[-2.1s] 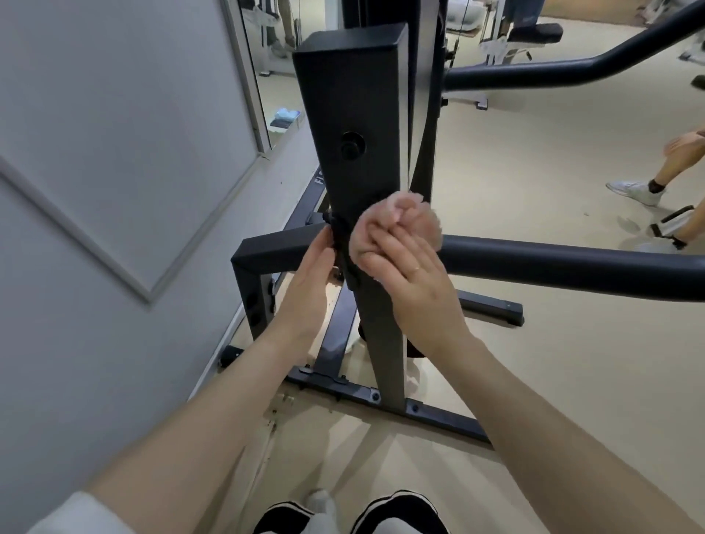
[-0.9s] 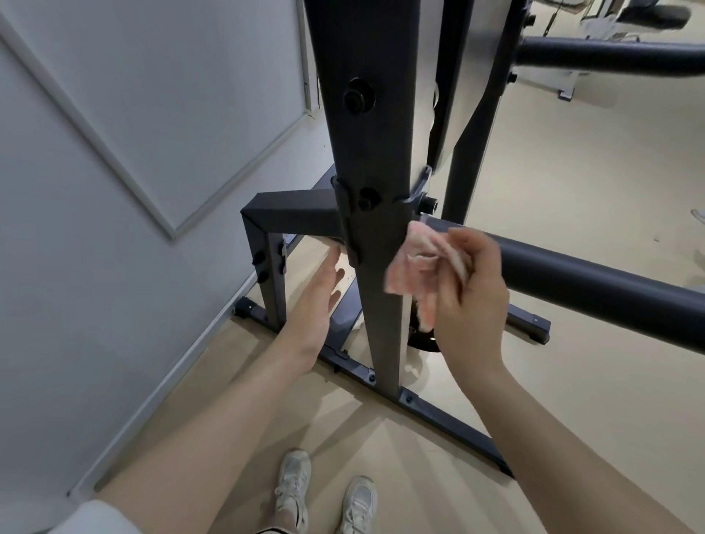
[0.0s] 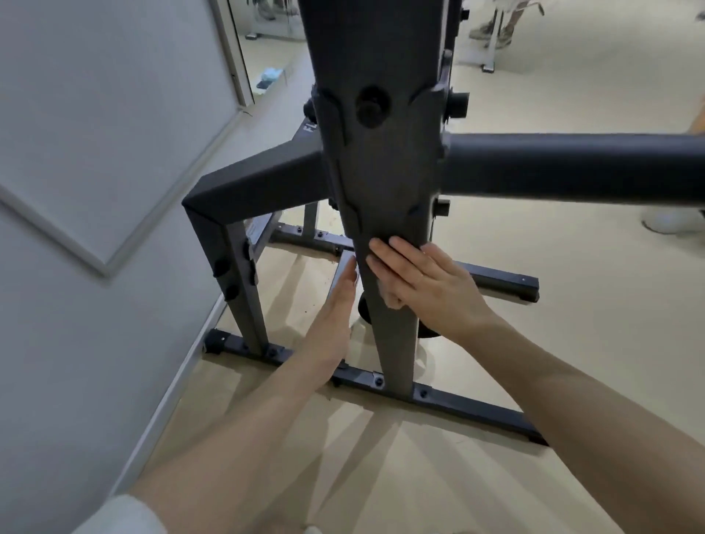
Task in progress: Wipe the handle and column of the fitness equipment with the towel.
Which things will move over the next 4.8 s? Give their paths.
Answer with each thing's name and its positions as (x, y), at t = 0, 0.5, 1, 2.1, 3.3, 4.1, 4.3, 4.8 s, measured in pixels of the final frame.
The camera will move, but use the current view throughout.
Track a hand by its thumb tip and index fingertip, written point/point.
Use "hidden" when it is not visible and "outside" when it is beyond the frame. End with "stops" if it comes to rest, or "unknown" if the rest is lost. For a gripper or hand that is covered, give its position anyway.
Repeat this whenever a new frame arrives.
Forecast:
pink towel: (399, 263) (376, 283) (391, 273) (399, 270) (406, 281) (410, 269) (410, 280) (395, 288)

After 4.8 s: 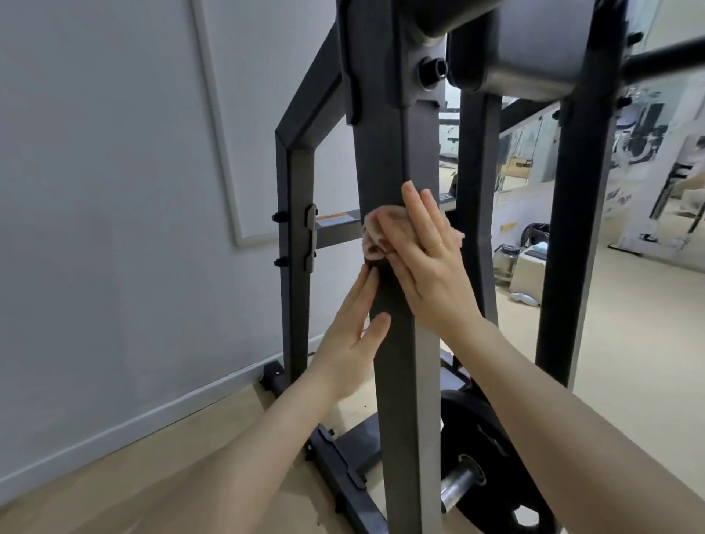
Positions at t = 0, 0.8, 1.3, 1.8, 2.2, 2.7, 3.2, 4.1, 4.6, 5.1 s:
pink towel: (388, 229) (407, 298) (426, 339) (420, 373) (426, 370) (410, 315) (372, 308) (419, 402) (404, 386) (410, 346)
left hand: (390, 307)/(380, 260) (376, 333)/(379, 281) (381, 330)/(382, 285) (372, 367)/(376, 332) (369, 372)/(379, 343) (344, 360)/(376, 351) (336, 356)/(379, 353) (338, 371)/(377, 369) (344, 377)/(379, 368) (377, 392)/(386, 365)
right hand: (393, 246)/(385, 212) (396, 323)/(406, 282) (405, 359)/(423, 312) (395, 388)/(420, 345) (399, 380)/(399, 350) (378, 350)/(373, 342) (379, 299)/(369, 295) (390, 421)/(386, 418) (398, 394)/(380, 376) (411, 357)/(427, 318)

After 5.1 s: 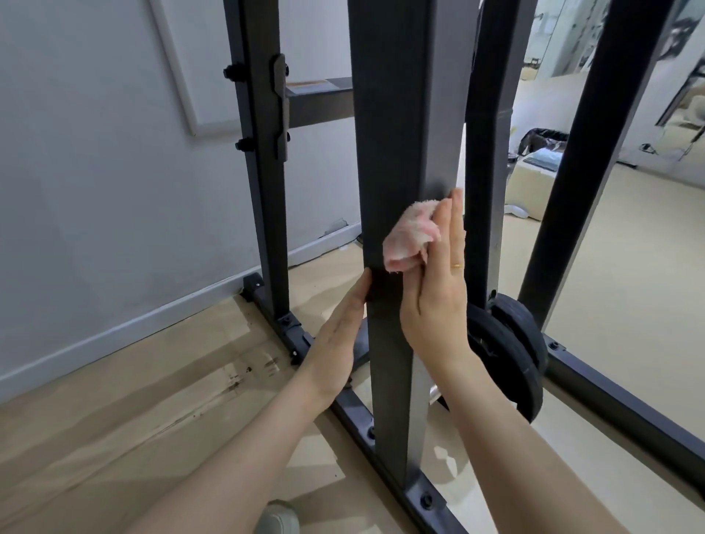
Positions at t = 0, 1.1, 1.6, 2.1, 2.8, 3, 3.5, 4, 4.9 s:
pink towel: (411, 236) (407, 344) (402, 342) (403, 340) (397, 259) (410, 337) (402, 302) (384, 334) (406, 361)
left hand: (369, 291)/(379, 263) (370, 289)/(390, 272) (378, 294)/(385, 266) (371, 291)/(387, 265) (324, 273)/(370, 272) (304, 267)/(357, 270) (296, 274)/(345, 280) (322, 284)/(354, 297) (369, 315)/(375, 291)
right hand: (412, 250)/(436, 198) (409, 336)/(424, 301) (398, 335)/(434, 298) (395, 343)/(435, 302) (379, 274)/(362, 223) (408, 371)/(388, 337) (376, 343)/(365, 310) (391, 319)/(375, 285) (389, 357)/(400, 323)

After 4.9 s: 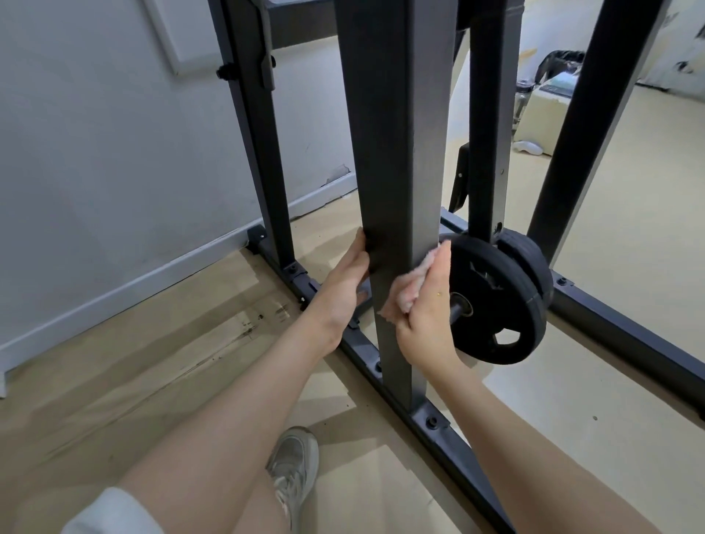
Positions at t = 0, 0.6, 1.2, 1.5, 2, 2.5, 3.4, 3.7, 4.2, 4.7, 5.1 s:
pink towel: (407, 288) (400, 261) (410, 371) (406, 346) (404, 391) (407, 312) (394, 316) (395, 326) (402, 371) (414, 383) (459, 336)
left hand: (367, 243)/(373, 220) (364, 241)/(369, 218) (375, 317)/(371, 279) (381, 314)/(366, 276) (402, 325)/(364, 274) (375, 312)/(377, 281) (345, 341)/(364, 346) (336, 336)/(348, 337) (352, 345)/(368, 350) (366, 344)/(377, 337) (403, 312)/(357, 275)
right hand: (389, 286)/(401, 252) (393, 249)/(444, 215) (394, 369)/(431, 341) (391, 344)/(430, 313) (400, 390)/(418, 369) (404, 304)/(423, 270) (378, 352)/(367, 313) (382, 365)/(377, 327) (396, 401)/(379, 374) (407, 401)/(392, 389) (450, 337)/(452, 315)

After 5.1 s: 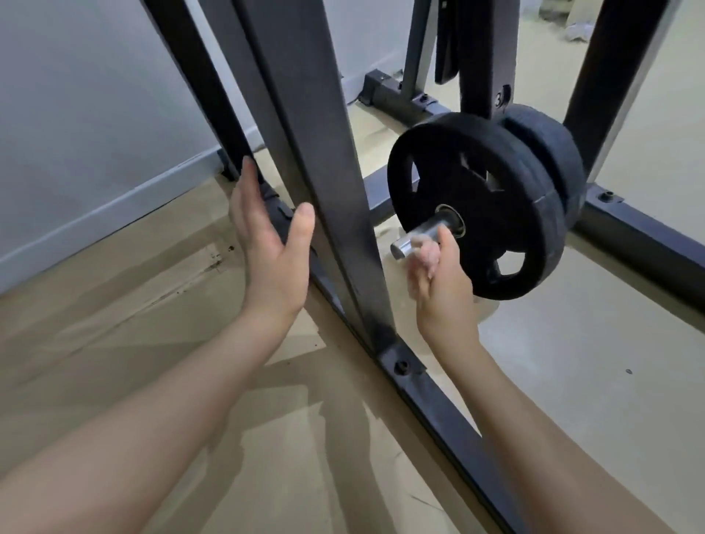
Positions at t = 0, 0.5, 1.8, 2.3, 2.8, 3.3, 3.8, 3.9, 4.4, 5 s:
pink towel: (424, 257) (355, 155) (312, 27) outside outside outside hidden hidden hidden hidden
left hand: (308, 205)/(248, 154) (311, 160)/(254, 110) outside outside outside outside unknown
right hand: (410, 258)/(417, 228) (363, 137)/(325, 153) (293, 41)/outside outside outside unknown

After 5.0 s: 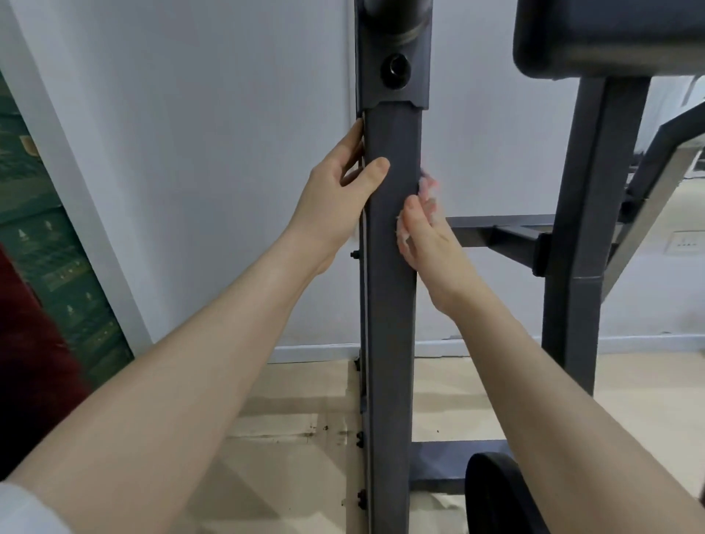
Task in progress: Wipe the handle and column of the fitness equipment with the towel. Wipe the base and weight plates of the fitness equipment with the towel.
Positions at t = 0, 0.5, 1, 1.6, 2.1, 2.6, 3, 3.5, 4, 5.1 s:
pink towel: (421, 204) (426, 198) (410, 346) (390, 528) outside outside (297, 501) (304, 471) (343, 432) (395, 385)
left hand: (381, 162)/(367, 124) (386, 187)/(365, 142) (383, 375)/(357, 318) (381, 428)/(369, 372) outside/(367, 495) outside/(362, 512) (239, 470)/(270, 425) (248, 440)/(269, 413) (295, 368)/(311, 364) (376, 373)/(410, 364)
right hand: (406, 200)/(410, 166) (400, 192)/(407, 157) (395, 336)/(396, 308) (397, 483)/(382, 478) outside outside (331, 476)/(285, 479) (313, 439)/(303, 444) (355, 425)/(346, 422) (362, 399)/(377, 409)

